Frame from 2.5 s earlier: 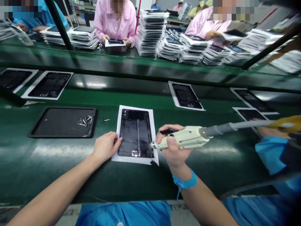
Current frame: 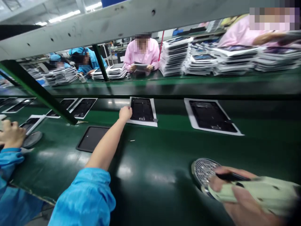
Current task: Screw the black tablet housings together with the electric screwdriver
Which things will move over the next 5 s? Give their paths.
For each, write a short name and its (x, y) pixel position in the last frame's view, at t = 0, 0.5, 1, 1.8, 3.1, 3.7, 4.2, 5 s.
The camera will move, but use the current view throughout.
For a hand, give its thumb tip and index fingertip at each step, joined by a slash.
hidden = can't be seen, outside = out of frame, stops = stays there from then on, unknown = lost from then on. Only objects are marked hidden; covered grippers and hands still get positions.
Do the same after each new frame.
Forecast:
pale green electric screwdriver: hidden hidden (272, 194) (288, 182) (254, 162) (253, 164) (252, 163) (255, 165)
black tablet housing on white sheet: (142, 110) (107, 109) stops
black tablet housing on white sheet: (83, 107) (95, 104) (110, 99) (161, 184) (159, 183) (159, 183) (159, 183) (171, 204)
small metal bracket: (132, 141) (132, 141) (132, 141) (132, 141) (153, 147) (148, 144) (149, 146) hidden

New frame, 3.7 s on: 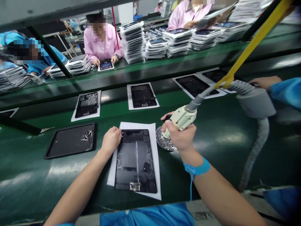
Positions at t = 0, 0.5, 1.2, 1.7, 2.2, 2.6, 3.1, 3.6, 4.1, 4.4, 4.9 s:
pale green electric screwdriver: (181, 119) (180, 119) (180, 120) (127, 127) (126, 128) (126, 128) (126, 128) (125, 128) (176, 117) stops
black tablet housing on white sheet: (135, 160) (135, 160) (145, 172) (146, 178) (146, 178) (146, 178) (146, 178) (146, 178) (145, 173) (140, 152) (140, 152)
left hand: (119, 133)/(121, 135) (121, 137)/(123, 134) (118, 152)/(118, 157) (127, 152)/(127, 141) (128, 151)/(127, 142) (127, 152)/(127, 143) (128, 151)/(127, 143) (127, 152)/(127, 143) (136, 137)/(133, 137) (133, 125)/(129, 128) (127, 117)/(127, 121)
right hand: (164, 121)/(165, 120) (164, 121)/(165, 121) (163, 122)/(165, 119) (116, 132)/(118, 127) (117, 132)/(117, 128) (116, 133)/(117, 127) (116, 133)/(118, 129) (114, 133)/(118, 127) (161, 117)/(164, 114) stops

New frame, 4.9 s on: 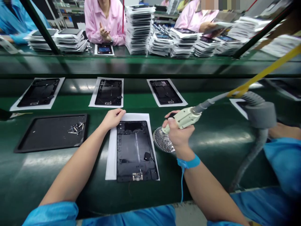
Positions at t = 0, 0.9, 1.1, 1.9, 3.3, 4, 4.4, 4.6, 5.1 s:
pale green electric screwdriver: (184, 119) (168, 146) (162, 163) (161, 182) hidden (190, 138) (190, 131) (189, 131) (186, 132)
black tablet housing on white sheet: (109, 92) (109, 92) (109, 92) (109, 92) (87, 91) (103, 112) (134, 162) (135, 166) (137, 166)
left hand: (126, 111)/(125, 116) (121, 108)/(124, 111) (122, 108)/(125, 112) (126, 112)/(127, 115) (92, 98)/(95, 99) (111, 128)/(114, 128) (154, 200)/(151, 201) (153, 204)/(151, 203) (72, 126)/(73, 128)
right hand: (167, 118)/(171, 115) (154, 149)/(154, 137) (150, 167)/(147, 152) (145, 185)/(141, 167) unknown

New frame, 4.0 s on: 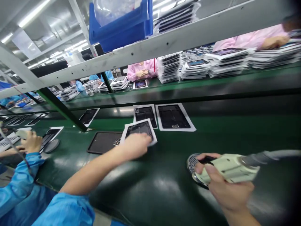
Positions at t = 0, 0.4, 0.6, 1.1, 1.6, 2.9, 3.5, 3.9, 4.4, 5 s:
pale green electric screwdriver: (228, 169) (231, 163) (230, 162) (225, 164) (225, 163) (227, 163) (224, 153) (223, 153) (175, 142) (152, 139)
black tablet housing on white sheet: (139, 132) (165, 186) (166, 192) stops
small metal bracket: hidden hidden hidden hidden (120, 139) (148, 152) (148, 150) (148, 150) hidden hidden
left hand: (144, 145)/(146, 146) outside outside (116, 139)/(117, 141) (119, 140)/(118, 142) (145, 155)/(147, 157) (144, 152)/(149, 150) (145, 152)/(149, 151) (145, 151)/(149, 151) (147, 152)/(149, 154)
right hand: (201, 161)/(202, 159) (206, 156)/(208, 156) (205, 157)/(206, 157) (202, 158)/(205, 157) (200, 157)/(204, 158) (203, 157)/(205, 156) (201, 148)/(205, 146) (202, 147)/(206, 146) (161, 141)/(164, 138) (142, 139)/(144, 137)

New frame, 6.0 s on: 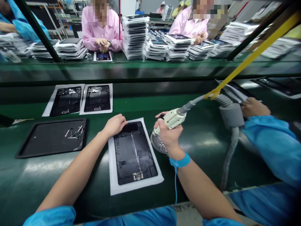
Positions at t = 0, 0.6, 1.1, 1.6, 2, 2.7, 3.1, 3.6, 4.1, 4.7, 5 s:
pale green electric screwdriver: (172, 120) (179, 125) (153, 151) (148, 154) (179, 146) (169, 135) (172, 135) (176, 132) (181, 126) stops
black tablet housing on white sheet: (135, 153) (133, 144) (127, 142) (127, 142) (103, 112) (83, 95) stops
black tablet housing on white sheet: (97, 98) (97, 98) (97, 98) (97, 98) (97, 98) (67, 97) (60, 88) (58, 85) (136, 170) stops
small metal bracket: hidden hidden hidden hidden hidden hidden hidden hidden hidden (67, 131) (91, 131)
left hand: (126, 123)/(125, 125) (127, 117)/(126, 119) (115, 130)/(112, 133) (116, 145)/(115, 146) (87, 110)/(88, 112) (72, 102)/(65, 101) (61, 88)/(58, 91) (39, 73)/(37, 78) (117, 165)/(117, 163) (66, 130)/(67, 132) (87, 130)/(89, 126)
right hand: (158, 119)/(160, 117) (160, 124)/(163, 121) (137, 155)/(138, 144) (133, 158)/(134, 148) (161, 147)/(159, 136) (156, 135)/(156, 127) (157, 135)/(157, 126) (159, 130)/(160, 125) (165, 125)/(166, 123) stops

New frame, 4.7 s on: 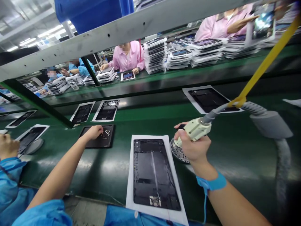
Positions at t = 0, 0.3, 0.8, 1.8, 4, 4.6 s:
black tablet housing on white sheet: (154, 173) (154, 173) (154, 173) (154, 173) (146, 161) (148, 148)
small metal bracket: (102, 132) (117, 133) (136, 141) (137, 139) hidden hidden
left hand: (102, 132)/(102, 133) (115, 131)/(117, 129) (134, 141)/(136, 143) (134, 141)/(138, 140) (142, 132)/(141, 135) (140, 125)/(139, 127)

